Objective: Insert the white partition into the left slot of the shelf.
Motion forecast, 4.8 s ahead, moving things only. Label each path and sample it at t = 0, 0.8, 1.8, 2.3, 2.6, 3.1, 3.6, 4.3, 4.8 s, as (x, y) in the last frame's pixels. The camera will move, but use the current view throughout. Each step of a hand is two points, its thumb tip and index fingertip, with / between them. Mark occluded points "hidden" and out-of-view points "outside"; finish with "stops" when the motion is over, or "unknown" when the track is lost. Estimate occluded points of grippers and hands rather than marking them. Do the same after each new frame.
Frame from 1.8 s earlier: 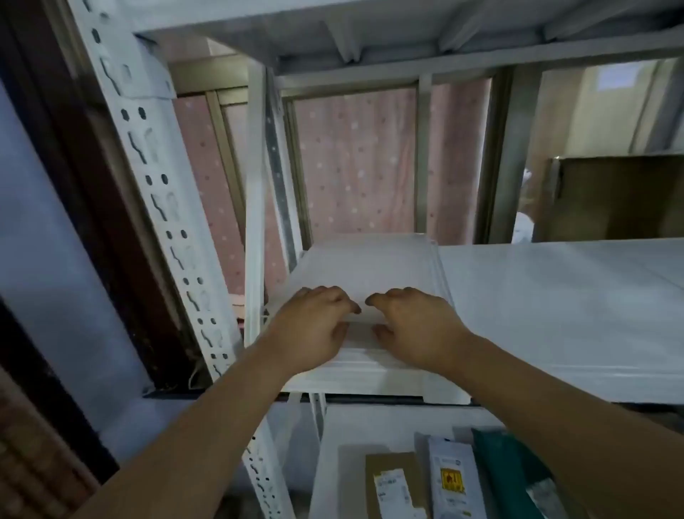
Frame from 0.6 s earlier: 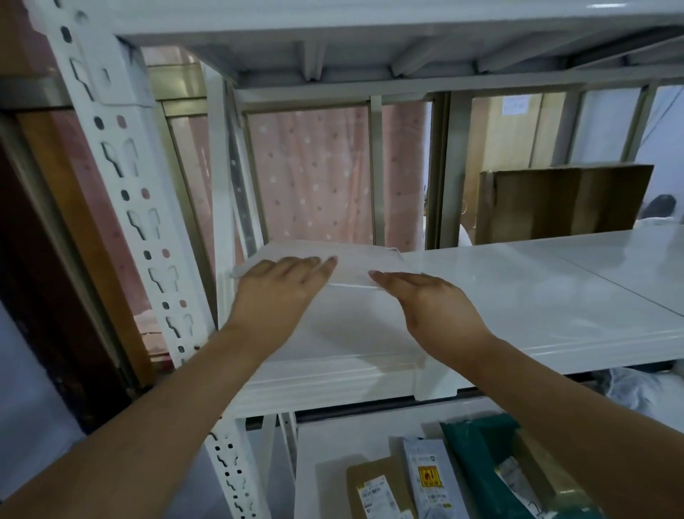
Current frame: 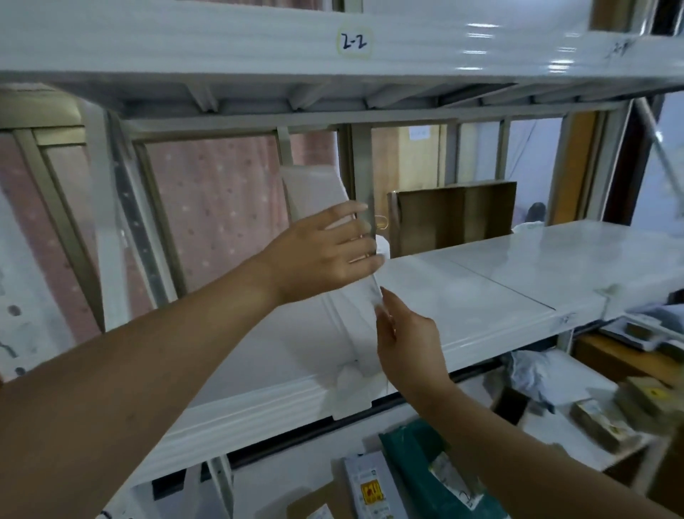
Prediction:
white translucent partition panel: (333, 235) (488, 222) outside outside outside outside outside outside outside
left hand: (351, 243)/(372, 249) (496, 256)/(491, 271) outside outside outside outside outside outside outside
right hand: (380, 306)/(375, 285) (476, 326)/(491, 290) outside outside outside outside outside outside outside

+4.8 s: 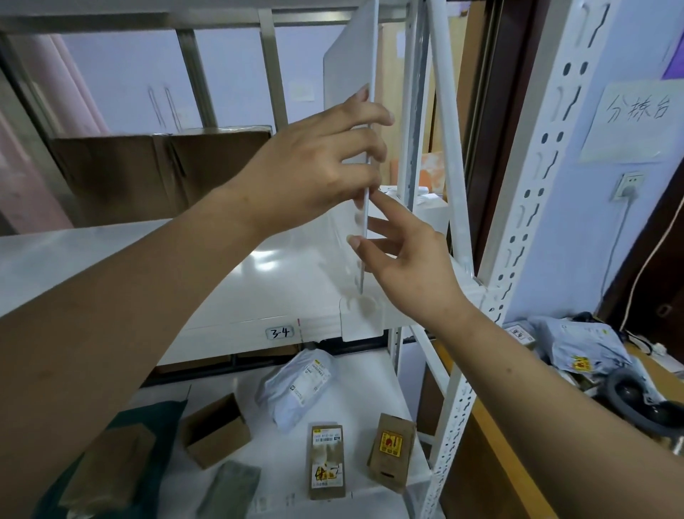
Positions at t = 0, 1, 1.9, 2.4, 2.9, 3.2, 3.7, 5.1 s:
white translucent partition panel: (348, 139) (361, 137) (345, 153) (342, 146) (278, 156) (279, 149) (278, 154) hidden
left hand: (369, 170)/(365, 169) (368, 178)/(366, 188) (361, 241)/(358, 257) (357, 252)/(356, 265) (299, 252)/(296, 267) (295, 255)/(295, 266) (292, 280)/(298, 286) outside
right hand: (354, 234)/(369, 179) (362, 246)/(379, 280) (355, 304)/(371, 290) (362, 310)/(362, 300) (299, 315)/(309, 307) (296, 315)/(307, 308) (304, 312)/(312, 302) outside

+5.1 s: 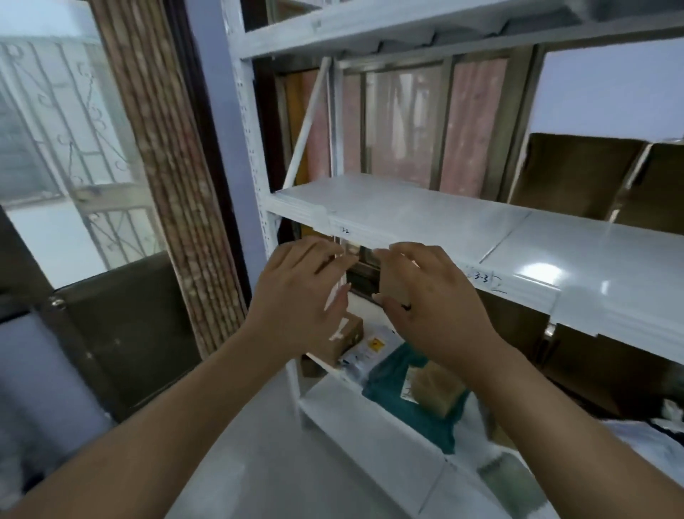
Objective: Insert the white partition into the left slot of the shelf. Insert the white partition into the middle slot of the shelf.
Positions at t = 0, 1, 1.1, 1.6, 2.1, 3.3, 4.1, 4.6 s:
white translucent partition panel: (347, 195) (347, 195) (347, 195) (347, 195) (347, 195) (354, 148) (446, 155) (554, 160)
left hand: (339, 283)/(343, 255) (296, 210)/(298, 195) (294, 206)/(297, 193) (300, 202)/(311, 199) (304, 201)/(318, 198) (314, 138)/(321, 143) (399, 137)/(400, 144) (503, 136)/(504, 150)
right hand: (381, 294)/(383, 254) (313, 212)/(318, 191) (309, 209)/(314, 190) (299, 194)/(313, 193) (302, 197)/(320, 192) (316, 170)/(325, 151) unknown

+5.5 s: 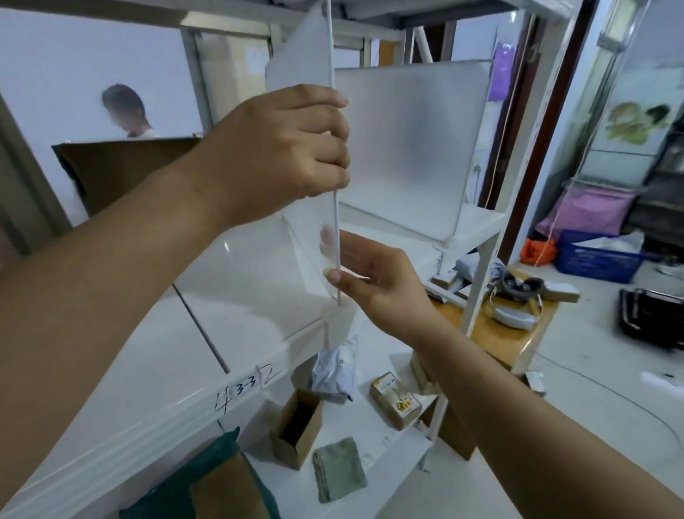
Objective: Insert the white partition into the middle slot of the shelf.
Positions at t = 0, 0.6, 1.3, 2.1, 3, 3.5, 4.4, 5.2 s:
white translucent partition panel: (308, 155) (293, 162) (270, 161) (259, 158) (261, 168) (257, 170) (196, 184) (173, 170)
left hand: (329, 146)/(331, 161) (340, 158)/(327, 164) (348, 141)/(340, 157) (340, 177)/(337, 194) (343, 253)/(343, 262) (341, 271)/(344, 273) (272, 286)/(269, 297) (236, 306)/(244, 312)
right hand: (332, 271)/(329, 231) (327, 258)/(324, 210) (332, 256)/(321, 214) (336, 258)/(347, 274) (343, 310)/(337, 288) (348, 309)/(341, 291) (276, 351)/(283, 331) (226, 354)/(252, 344)

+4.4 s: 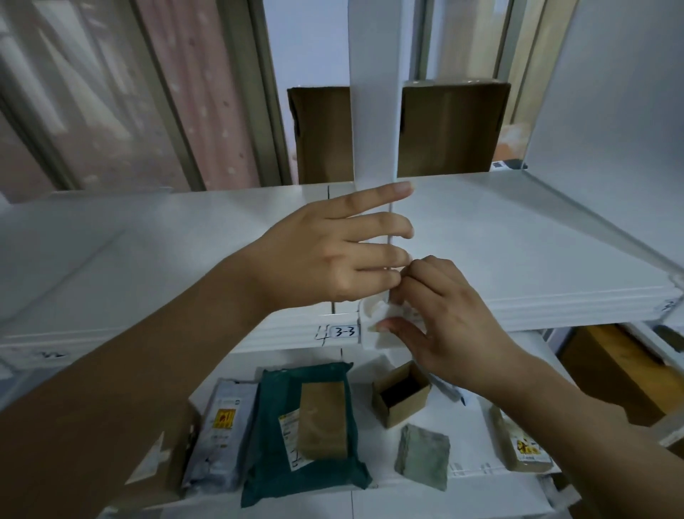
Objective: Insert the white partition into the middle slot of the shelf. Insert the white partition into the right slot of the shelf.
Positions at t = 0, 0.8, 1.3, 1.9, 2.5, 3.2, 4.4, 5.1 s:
white translucent partition panel: (376, 134) (358, 118) (361, 122) (370, 132) (365, 136) stops
left hand: (397, 251)/(391, 261) (358, 258)/(364, 266) (362, 262)/(366, 266) (360, 269)/(369, 273) (201, 308)/(226, 305) outside outside outside
right hand: (386, 315)/(399, 300) (337, 297)/(362, 298) (342, 300)/(366, 294) (344, 304)/(367, 293) (250, 342)/(241, 299) outside outside outside

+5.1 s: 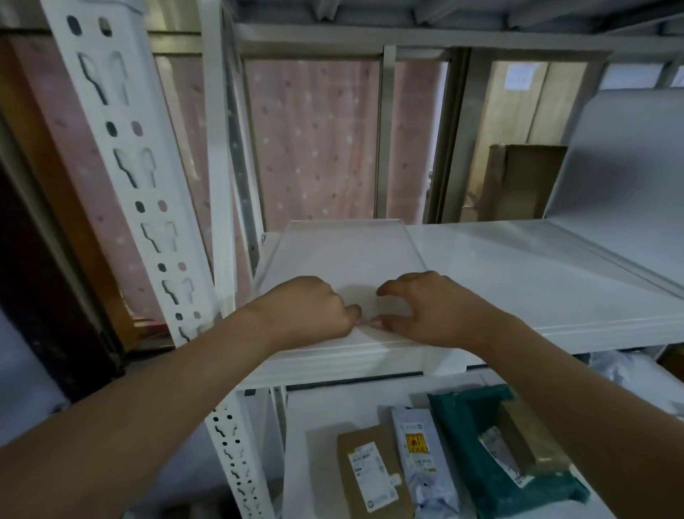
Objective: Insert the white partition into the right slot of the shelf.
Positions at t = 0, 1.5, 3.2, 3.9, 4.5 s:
white translucent partition panel: (342, 268) (420, 197) hidden hidden hidden
left hand: (301, 317)/(320, 314) (466, 159)/(478, 170) unknown
right hand: (374, 318)/(374, 286) (462, 252)/(447, 234) unknown

